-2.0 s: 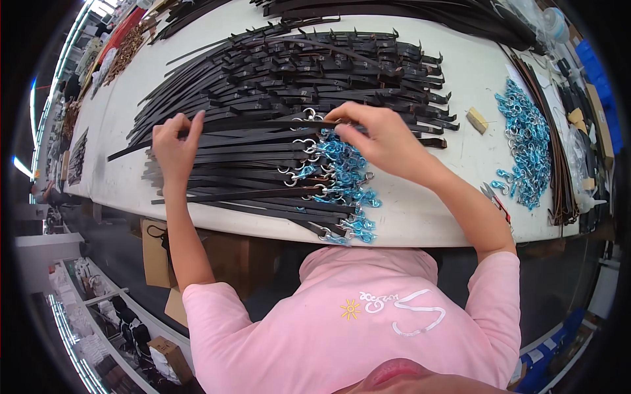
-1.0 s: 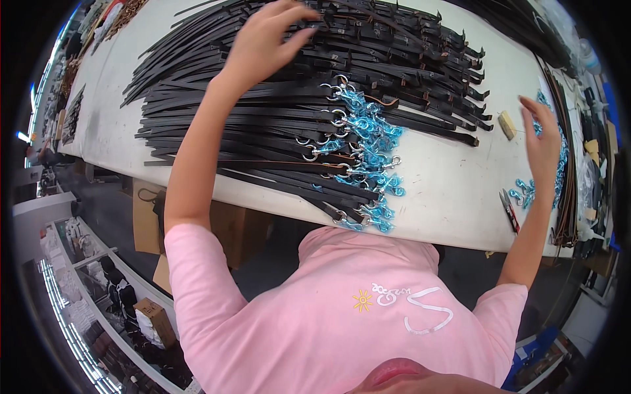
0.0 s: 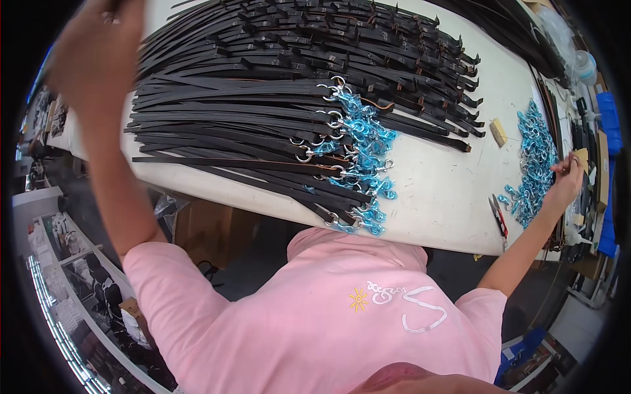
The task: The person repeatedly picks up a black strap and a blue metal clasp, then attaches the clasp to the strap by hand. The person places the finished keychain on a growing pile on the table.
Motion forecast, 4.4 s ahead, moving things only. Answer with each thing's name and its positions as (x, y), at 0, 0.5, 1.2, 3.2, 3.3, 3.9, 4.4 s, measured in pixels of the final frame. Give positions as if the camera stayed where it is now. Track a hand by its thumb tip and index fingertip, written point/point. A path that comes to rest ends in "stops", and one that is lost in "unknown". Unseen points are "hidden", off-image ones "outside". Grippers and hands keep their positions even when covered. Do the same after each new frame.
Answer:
black strap: hidden (309, 75) (315, 89) (377, 118) (377, 119) (379, 132) (402, 159)
blue metal clasp: (566, 165) (394, 118) (390, 107) (439, 140) (438, 141) (424, 147) hidden
right hand: (569, 156)/(565, 148) (364, 114)/(370, 109) (366, 110)/(366, 96) (436, 151)/(440, 136) (436, 150)/(440, 134) (431, 154)/(432, 140) (415, 166)/(398, 157)

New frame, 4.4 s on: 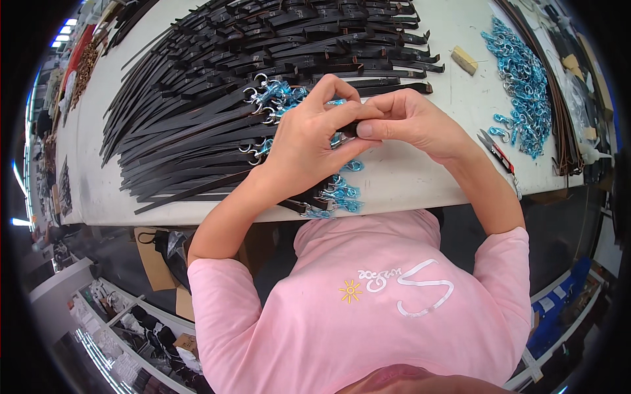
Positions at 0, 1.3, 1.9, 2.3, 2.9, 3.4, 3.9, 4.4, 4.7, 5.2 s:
black strap: (348, 128) (329, 116) (329, 116) (330, 119) (330, 120) (335, 123) (379, 127) stops
blue metal clasp: hidden (366, 113) (370, 111) (373, 109) (372, 112) (381, 117) (414, 125) (411, 125) stops
left hand: (367, 144)/(375, 112) (345, 125)/(342, 107) (340, 122)/(342, 108) (349, 125)/(347, 108) (342, 127)/(344, 111) (344, 129)/(347, 112) (364, 122)/(368, 121) (370, 123)/(374, 128) (371, 122)/(373, 125) (370, 122)/(377, 121)
right hand: (359, 131)/(345, 127) (354, 115)/(357, 123) (354, 118)/(356, 122) (356, 120)/(361, 124) (366, 118)/(354, 118) (364, 125)/(360, 123) (395, 131)/(394, 132) stops

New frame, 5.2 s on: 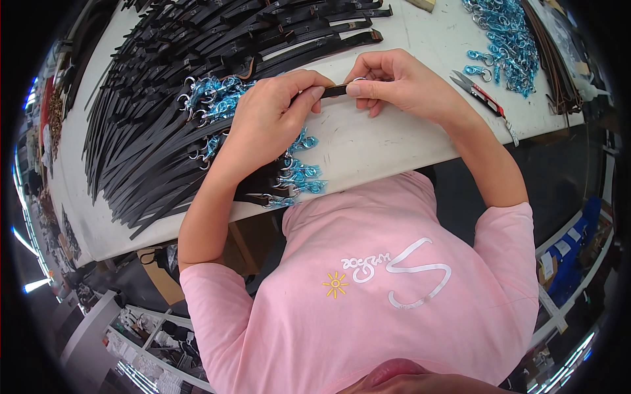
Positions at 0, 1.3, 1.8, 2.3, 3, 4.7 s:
black strap: (333, 92) (334, 92) (334, 93) (334, 93) (311, 93) (320, 90)
left hand: (316, 90)/(326, 87) (314, 91)/(326, 83) (313, 92)/(325, 84) (313, 92)/(324, 85) (334, 95)/(334, 99) (334, 97)/(328, 88)

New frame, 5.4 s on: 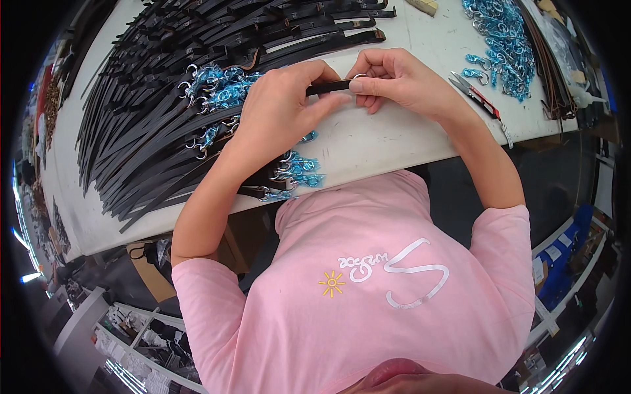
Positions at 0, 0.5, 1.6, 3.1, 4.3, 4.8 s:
black strap: (323, 88) (344, 83) (339, 85) (327, 86) (311, 89) (311, 90)
blue metal clasp: (362, 77) (360, 76) (360, 76) (360, 75) (373, 88) (362, 80)
left hand: (337, 97)/(331, 84) (339, 83)/(333, 93) (339, 76)/(334, 97) (337, 88)/(328, 86) (324, 94)/(314, 84) (319, 98)/(309, 88)
right hand: (349, 85)/(349, 87) (348, 85)/(350, 87) (348, 84)/(349, 86) (348, 83)/(349, 85) (336, 73)/(345, 90) (330, 93)/(336, 90)

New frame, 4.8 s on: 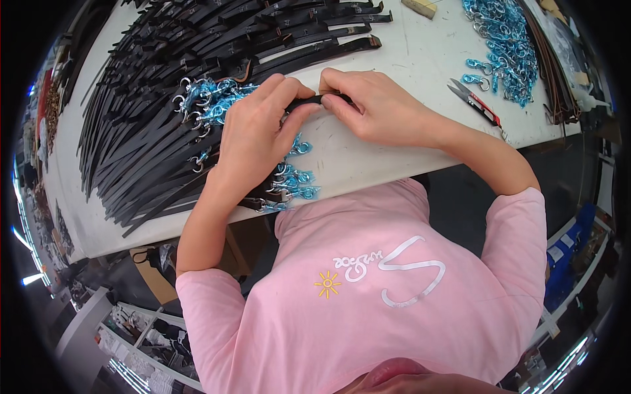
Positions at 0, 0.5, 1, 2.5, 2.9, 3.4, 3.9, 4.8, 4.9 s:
black strap: (306, 101) (307, 97) (306, 98) (298, 103) (293, 102) (288, 112) (272, 115) (171, 118) (167, 121)
blue metal clasp: (361, 90) (350, 82) (352, 83) (355, 103) (338, 89) (334, 90) (330, 92) (278, 77) (265, 84)
right hand: (325, 104)/(331, 100) (341, 87)/(331, 90) (339, 89)/(331, 90) (322, 100)/(331, 114) (315, 105)/(327, 114) (309, 112)/(317, 112) (302, 107)/(296, 100) (261, 69)/(259, 79) (250, 74)/(247, 84)

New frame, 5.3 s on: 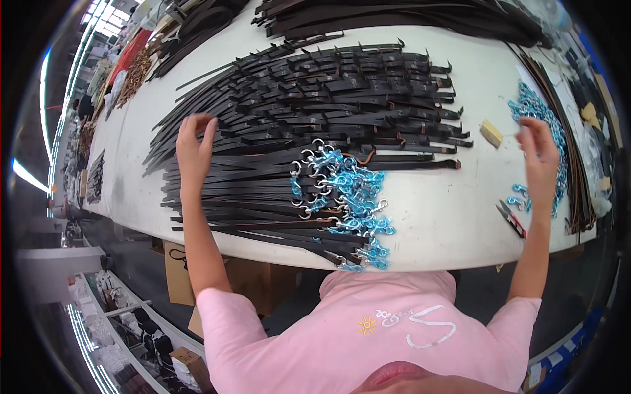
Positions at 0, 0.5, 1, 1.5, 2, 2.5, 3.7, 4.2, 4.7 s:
black strap: (380, 164) (380, 164) (352, 89) (328, 122) (306, 152) (289, 178) (386, 167) (364, 177) (355, 177)
blue metal clasp: hidden hidden (522, 143) (562, 128) (496, 133) (395, 180) (422, 186) (415, 188) (414, 185)
left hand: (213, 122)/(208, 119) (425, 141)/(419, 131) (416, 104)/(415, 89) (512, 69)/(508, 96) (162, 66)/(168, 37) (381, 177)/(379, 178) (391, 182)/(402, 165) (399, 200)/(403, 183) (401, 199)/(403, 176)
right hand: (522, 128)/(517, 120) (526, 152)/(528, 139) (526, 146)/(525, 144) (563, 127)/(557, 122) (496, 134)/(482, 111) (401, 183)/(393, 173) (428, 197)/(426, 187) (428, 195)/(428, 189) (422, 191)/(427, 177)

